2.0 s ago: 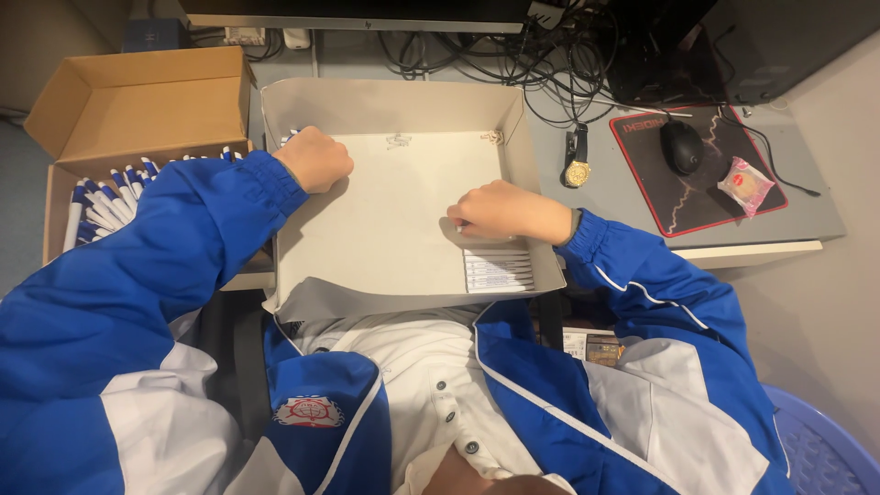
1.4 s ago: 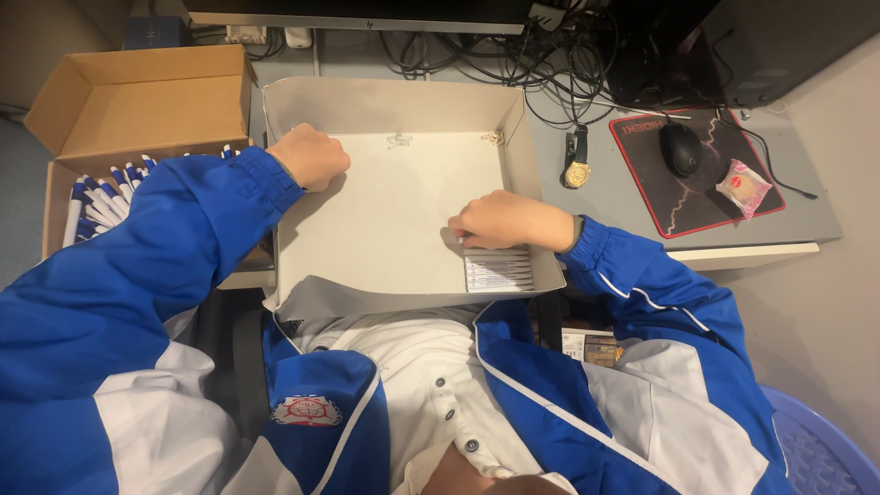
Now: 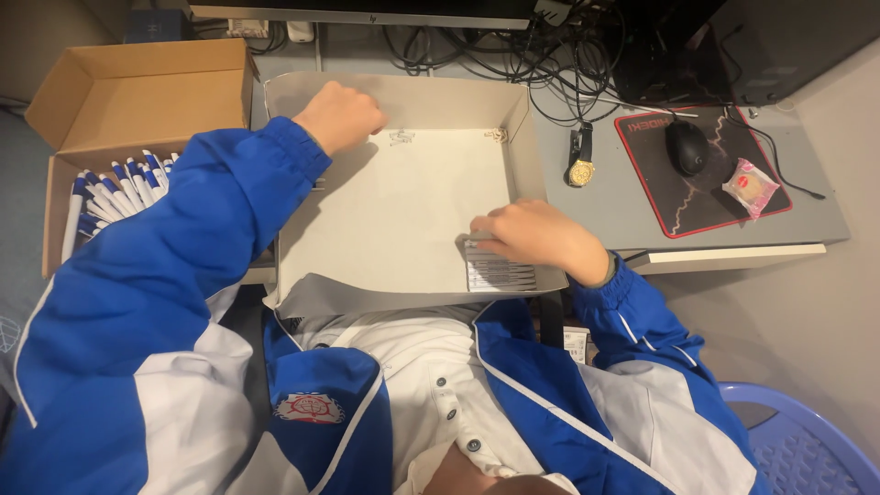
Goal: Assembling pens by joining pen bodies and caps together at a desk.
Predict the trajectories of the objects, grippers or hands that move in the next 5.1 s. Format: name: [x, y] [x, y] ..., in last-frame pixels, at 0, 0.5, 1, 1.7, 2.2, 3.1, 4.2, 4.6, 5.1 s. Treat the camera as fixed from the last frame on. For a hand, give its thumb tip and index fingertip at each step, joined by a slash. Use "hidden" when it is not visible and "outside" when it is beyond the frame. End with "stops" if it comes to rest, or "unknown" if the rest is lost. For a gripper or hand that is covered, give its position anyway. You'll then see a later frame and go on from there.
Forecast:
left hand: [340, 117]/[354, 134] [373, 124]/[378, 134] [354, 119]/[342, 119] [185, 171]/[161, 178] [178, 186]/[169, 198] [184, 194]/[188, 206] [368, 275]/[356, 262] [370, 283]/[355, 274] [362, 276]/[348, 270]
right hand: [481, 241]/[488, 233] [479, 228]/[487, 225] [480, 236]/[480, 223] [477, 239]/[483, 227] [482, 237]/[493, 239] [486, 263]/[491, 244] [485, 267]/[480, 255] [489, 287]/[487, 272] [489, 286]/[487, 277]

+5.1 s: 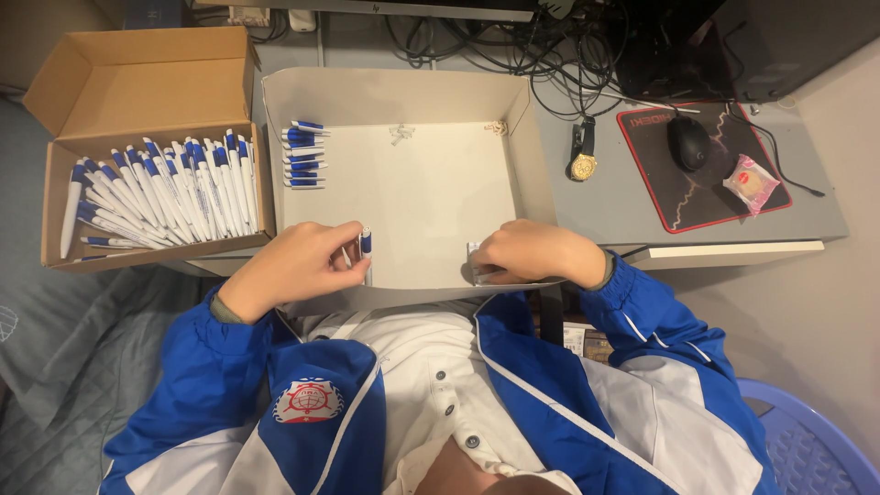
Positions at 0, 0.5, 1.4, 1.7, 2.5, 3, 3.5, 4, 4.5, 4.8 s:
white pen with blue cap: [367, 254] [367, 242] [367, 241] [370, 240] [372, 238] [407, 243] [416, 234] [433, 235] [433, 226] [432, 224]
white pen barrel: hidden [489, 214] [491, 235] hidden hidden hidden hidden hidden hidden hidden
left hand: [365, 268]/[351, 262] [366, 245]/[355, 240] [362, 244]/[355, 239] [363, 243]/[356, 237] [362, 242]/[360, 234] [389, 243]/[402, 236] [387, 242]/[402, 227] [381, 245]/[394, 235] [386, 240]/[396, 228] [388, 240]/[398, 226]
right hand: [492, 280]/[490, 272] [484, 214]/[481, 210] [495, 244]/[485, 232] [484, 248]/[464, 244] [481, 281]/[476, 289] [459, 252]/[433, 222] [467, 235]/[464, 240] [484, 226]/[484, 235] [482, 212]/[485, 230] [482, 207]/[490, 230]

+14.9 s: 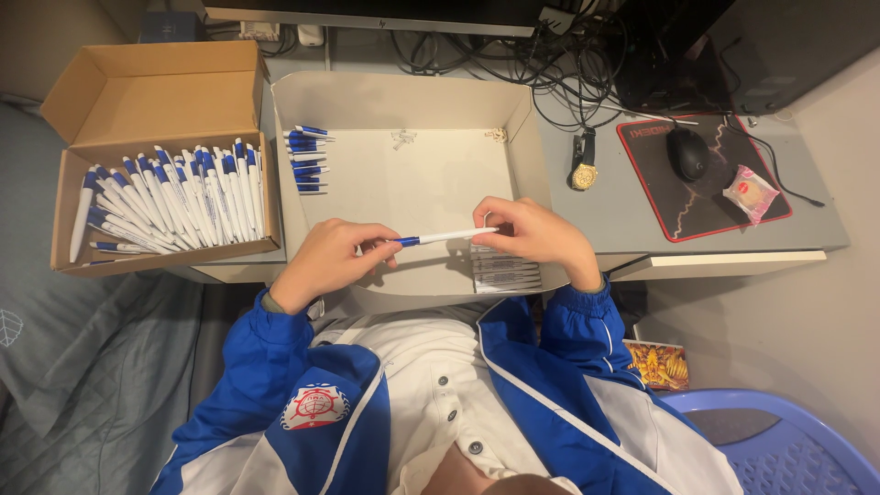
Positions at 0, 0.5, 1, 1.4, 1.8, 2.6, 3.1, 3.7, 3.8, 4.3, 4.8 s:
left hand: [393, 243]/[402, 247] [394, 247]/[404, 236] [392, 248]/[403, 241] [391, 246]/[404, 244] [391, 243]/[403, 245] [395, 234]/[395, 263] [403, 259]/[407, 230] [395, 250]/[402, 237] [394, 248]/[402, 238] [393, 242]/[403, 243] [392, 238]/[396, 259]

